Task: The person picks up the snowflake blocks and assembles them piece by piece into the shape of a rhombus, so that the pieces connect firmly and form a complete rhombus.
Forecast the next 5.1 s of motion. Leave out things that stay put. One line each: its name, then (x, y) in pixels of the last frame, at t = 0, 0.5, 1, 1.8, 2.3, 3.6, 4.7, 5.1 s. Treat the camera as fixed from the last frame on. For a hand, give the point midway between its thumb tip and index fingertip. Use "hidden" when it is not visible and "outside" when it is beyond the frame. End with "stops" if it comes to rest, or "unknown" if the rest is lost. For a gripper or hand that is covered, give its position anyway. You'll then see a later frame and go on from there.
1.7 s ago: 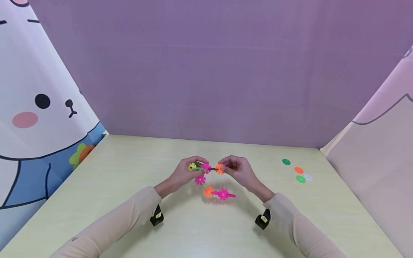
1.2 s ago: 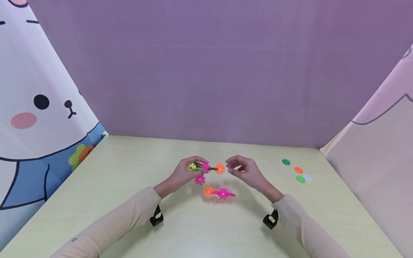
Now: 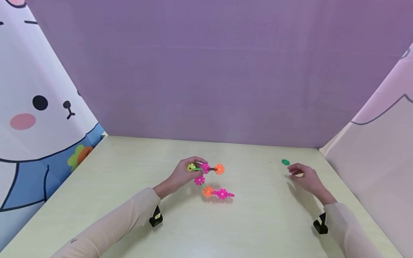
light green snowflake block: (300, 179) (300, 179) (299, 178) (299, 177) (280, 173) (229, 172) (226, 169) (227, 169)
right hand: (288, 172) (298, 178) (299, 180) (299, 176) (281, 172) (232, 173) (228, 172) (228, 172)

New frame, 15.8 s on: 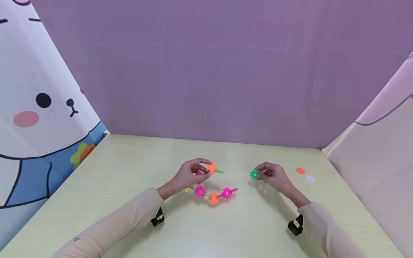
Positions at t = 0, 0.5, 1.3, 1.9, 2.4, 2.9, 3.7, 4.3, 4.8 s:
multicolored snowflake block assembly: (202, 189) (200, 192) (200, 193) (200, 193) (200, 192) (198, 191) (197, 192) (197, 193) (194, 196)
orange snowflake block: (212, 169) (211, 172) (211, 172) (211, 172) (209, 172) (208, 170) (205, 171) (204, 171) (201, 174)
light green snowflake block: (220, 171) (219, 175) (219, 175) (219, 175) (217, 175) (216, 174) (213, 173) (211, 173) (209, 175)
dark green snowflake block: (254, 174) (238, 178) (227, 178) (226, 178) (225, 176) (223, 176) (220, 174) (219, 174) (216, 177)
right hand: (255, 174) (239, 178) (228, 177) (227, 177) (225, 175) (223, 175) (220, 173) (233, 172) (262, 175)

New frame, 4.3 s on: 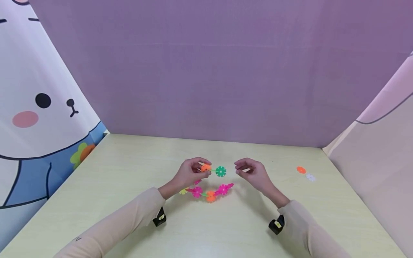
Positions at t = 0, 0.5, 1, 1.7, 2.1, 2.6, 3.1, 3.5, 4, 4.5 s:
orange snowflake block: (301, 170) (301, 170) (302, 171) (303, 173) (301, 172) (302, 172) (299, 171) (288, 171) (266, 178) (245, 179)
right hand: (234, 169) (263, 172) (287, 172) (302, 175) (301, 174) (302, 172) (301, 170) (289, 170) (268, 177) (245, 180)

